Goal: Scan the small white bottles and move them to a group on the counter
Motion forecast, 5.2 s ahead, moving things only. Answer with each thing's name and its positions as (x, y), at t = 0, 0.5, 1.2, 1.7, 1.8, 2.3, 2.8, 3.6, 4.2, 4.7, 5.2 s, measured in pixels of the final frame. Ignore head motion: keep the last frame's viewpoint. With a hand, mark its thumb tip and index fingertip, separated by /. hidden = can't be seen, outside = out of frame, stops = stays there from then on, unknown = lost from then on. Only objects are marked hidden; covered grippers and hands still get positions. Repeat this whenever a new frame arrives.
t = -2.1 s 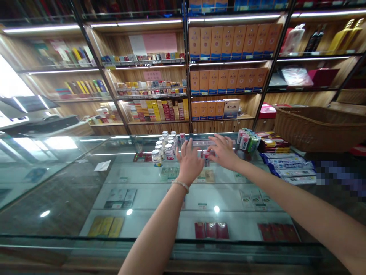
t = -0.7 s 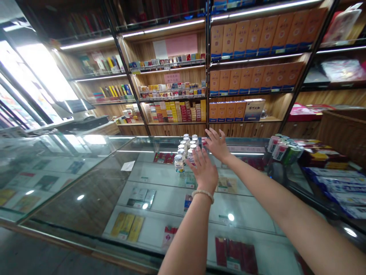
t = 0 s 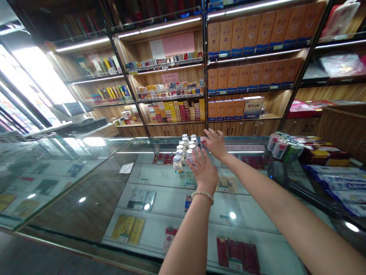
left hand: (212, 166)/(203, 150) (212, 166)/(203, 150) (212, 166)/(204, 149) (218, 165)/(211, 147) (220, 165)/(213, 147) (235, 169)/(232, 150) (246, 173)/(245, 155) (270, 145)/(271, 136) (277, 141)/(285, 134) (278, 142)/(283, 139) (281, 141)/(284, 139)
right hand: (204, 142)/(202, 139) (205, 142)/(202, 137) (206, 144)/(204, 133) (230, 150)/(227, 137) (236, 152)/(234, 139) (273, 168)/(268, 152) (279, 173)/(276, 156) (288, 172)/(289, 156) unknown

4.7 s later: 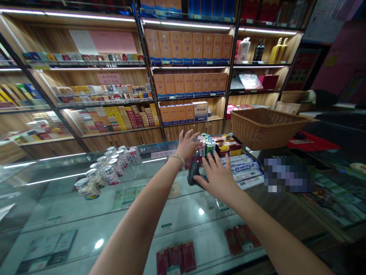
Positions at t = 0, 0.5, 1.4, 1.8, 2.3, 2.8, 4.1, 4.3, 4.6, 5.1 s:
small pink and white bottle: (200, 143) (199, 144) (174, 161) (173, 174) (177, 187) (179, 186) (181, 179) (183, 178) (183, 179) (182, 181)
left hand: (198, 148)/(203, 145) (200, 147)/(203, 145) (173, 158)/(173, 158) (168, 174)/(167, 172) (173, 187)/(172, 184) (175, 189)/(175, 184) (169, 184)/(169, 179) (169, 186)/(169, 181) stops
right hand: (194, 174)/(202, 158) (194, 174)/(202, 158) (193, 175)/(200, 159) (190, 180)/(194, 164) (185, 191)/(187, 172) (181, 196)/(183, 180) (187, 186)/(188, 183) (189, 183)/(190, 180) (189, 183)/(190, 180) (187, 184)/(188, 182)

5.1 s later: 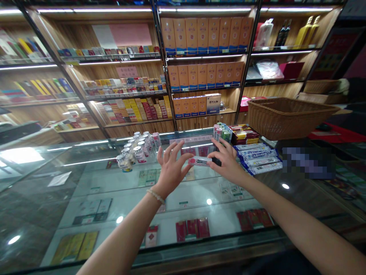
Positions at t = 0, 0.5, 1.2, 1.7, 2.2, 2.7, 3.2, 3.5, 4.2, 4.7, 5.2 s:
small pink and white bottle: (200, 161) (199, 158) (200, 160) (199, 162) (195, 158) (193, 158) (193, 157) (191, 156) (182, 152) stops
black handheld barcode scanner: (217, 159) (217, 159) (217, 159) (217, 159) (217, 159) (217, 159) (213, 156) (214, 151) (205, 158) (204, 160) (210, 156)
left hand: (190, 163)/(192, 158) (192, 164)/(189, 156) (194, 166)/(191, 157) (193, 168)/(190, 162) (189, 163)/(186, 160) (188, 162)/(185, 160) (187, 162)/(185, 160) (185, 160)/(182, 158) (177, 156)/(174, 154) stops
right hand: (208, 161)/(207, 161) (206, 165)/(207, 152) (208, 162)/(208, 158) (206, 164)/(207, 160) (209, 168)/(211, 146) (211, 169)/(218, 149) (217, 167)/(219, 160) (217, 160)/(220, 154) (207, 169)/(212, 170) (206, 172)/(211, 173) (211, 166)/(215, 157)

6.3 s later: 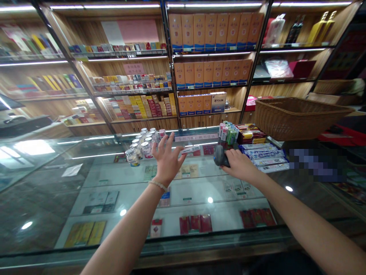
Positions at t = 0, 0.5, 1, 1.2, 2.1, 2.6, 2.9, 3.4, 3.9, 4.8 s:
small pink and white bottle: (190, 149) (191, 149) (191, 150) (191, 150) (187, 154) (191, 155) (193, 154) (196, 155) (197, 161) (186, 164)
left hand: (185, 153)/(182, 151) (185, 154)/(183, 151) (186, 154)/(184, 151) (185, 154)/(184, 151) (189, 156)/(187, 153) (191, 159)/(191, 155) (193, 158)/(191, 150) (194, 159)/(193, 156) (196, 162)/(194, 161) (184, 165)/(183, 164)
right hand: (223, 165)/(226, 159) (219, 166)/(226, 154) (216, 161)/(223, 143) (216, 159)/(222, 143) (204, 158)/(204, 149) (196, 159)/(197, 157) (199, 158)/(199, 156) (199, 156)/(200, 151) (197, 158)/(199, 157) (186, 160)/(188, 158)

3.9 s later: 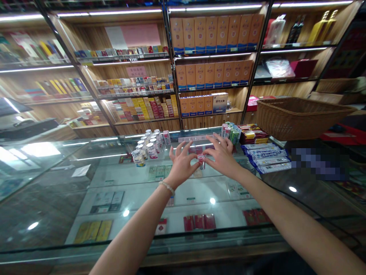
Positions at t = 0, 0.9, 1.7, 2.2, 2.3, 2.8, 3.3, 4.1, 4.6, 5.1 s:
small pink and white bottle: (201, 160) (190, 164) (173, 163) (168, 155) (168, 153) (163, 147) (164, 144) stops
left hand: (200, 162)/(198, 161) (188, 165)/(187, 164) (170, 167)/(169, 161) (169, 169)/(159, 151) (170, 170)/(161, 151) (169, 170)/(166, 155) unknown
right hand: (202, 158)/(203, 157) (191, 160)/(193, 158) (171, 160)/(175, 160) (168, 151)/(170, 151) (167, 149)/(170, 150) (164, 143)/(166, 142) (164, 145)/(165, 138) (169, 147)/(165, 140) stops

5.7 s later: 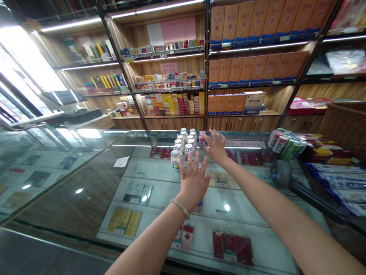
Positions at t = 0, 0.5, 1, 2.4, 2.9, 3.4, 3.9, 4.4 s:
left hand: (210, 176)/(207, 158) (210, 176)/(206, 157) (209, 175)/(206, 156) (212, 170)/(211, 155) (218, 172)/(224, 161) (256, 158)/(258, 145) (270, 146)/(272, 137) (276, 138)/(282, 128)
right hand: (205, 146)/(203, 136) (202, 145)/(202, 132) (215, 148)/(214, 133) (287, 180)/(285, 159) (287, 183)/(289, 162) (288, 183)/(291, 162) (288, 183)/(291, 162) (288, 180)/(293, 160)

